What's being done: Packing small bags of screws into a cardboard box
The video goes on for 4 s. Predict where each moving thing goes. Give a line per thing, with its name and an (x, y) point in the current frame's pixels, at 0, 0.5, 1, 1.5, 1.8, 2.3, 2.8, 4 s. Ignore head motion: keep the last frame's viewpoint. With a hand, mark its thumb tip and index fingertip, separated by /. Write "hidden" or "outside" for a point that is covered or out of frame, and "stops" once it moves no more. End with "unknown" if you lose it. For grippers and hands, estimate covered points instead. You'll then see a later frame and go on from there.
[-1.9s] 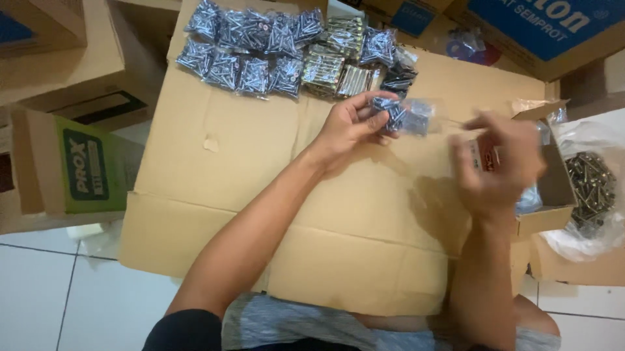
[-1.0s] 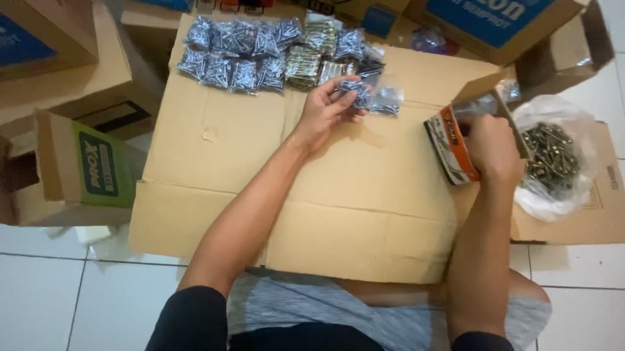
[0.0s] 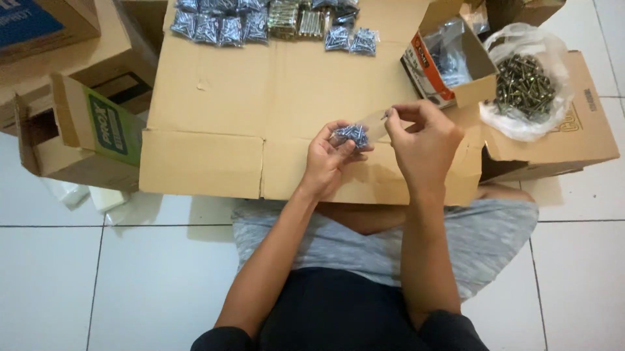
small clear bag of bluish screws: (355, 135) (351, 135) (355, 138) (354, 139) (351, 137) (284, 86) (291, 95) (295, 100)
left hand: (354, 143)/(348, 123) (349, 142)/(345, 121) (354, 144)/(350, 122) (355, 145)/(351, 124) (350, 142)/(348, 121) (280, 93)/(282, 82) (287, 98)/(287, 85) (293, 101)/(287, 89)
right hand: (395, 112)/(396, 105) (374, 140)/(358, 123) (370, 151)/(367, 136) (356, 152)/(358, 137) (379, 131)/(385, 111) (442, 68)/(451, 68) (440, 72)/(435, 78) (429, 51)/(443, 48)

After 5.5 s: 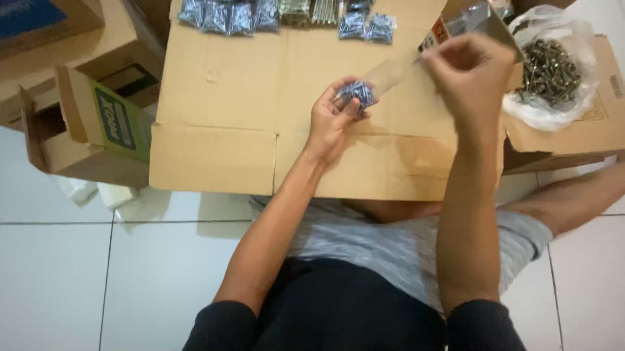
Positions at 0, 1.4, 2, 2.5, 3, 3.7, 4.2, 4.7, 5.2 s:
small clear bag of bluish screws: (359, 93) (365, 100) (366, 101) (370, 103) (363, 93) (328, 75) (338, 78) (352, 86) (359, 92)
left hand: (358, 99)/(355, 81) (356, 99)/(359, 78) (355, 98)/(362, 79) (359, 106)/(362, 80) (353, 100)/(354, 76) (322, 88)/(319, 72) (332, 91)/(324, 68) (350, 100)/(342, 77) (356, 104)/(350, 79)
right hand: (422, 52)/(427, 55) (396, 87)/(380, 82) (395, 83)/(380, 73) (378, 87)/(378, 86) (385, 75)/(390, 67) (480, 50)/(472, 56) (472, 49)/(465, 51) (465, 35)/(470, 23) (401, 65)/(396, 85)

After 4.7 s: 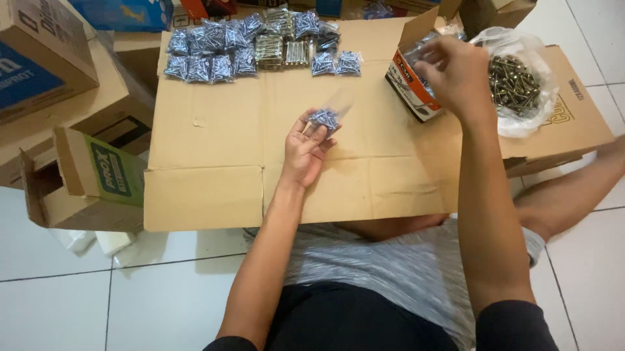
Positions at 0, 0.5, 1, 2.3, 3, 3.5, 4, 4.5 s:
left hand: (324, 131)/(316, 111) (330, 134)/(323, 112) (329, 132)/(325, 110) (322, 129)/(320, 108) (312, 124)/(312, 109) (313, 126)/(312, 108) stops
right hand: (418, 65)/(420, 55) (359, 99)/(359, 116) (340, 112)/(335, 126) (377, 85)/(369, 67) (440, 75)/(434, 82) (442, 78)/(434, 85) (421, 72)/(435, 80) (420, 70)/(422, 70)

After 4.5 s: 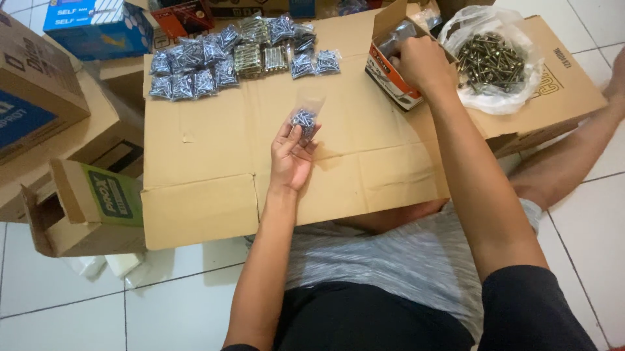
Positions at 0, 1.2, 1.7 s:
right hand: (396, 60)/(399, 60) (397, 57)/(387, 54) (351, 92)/(358, 94)

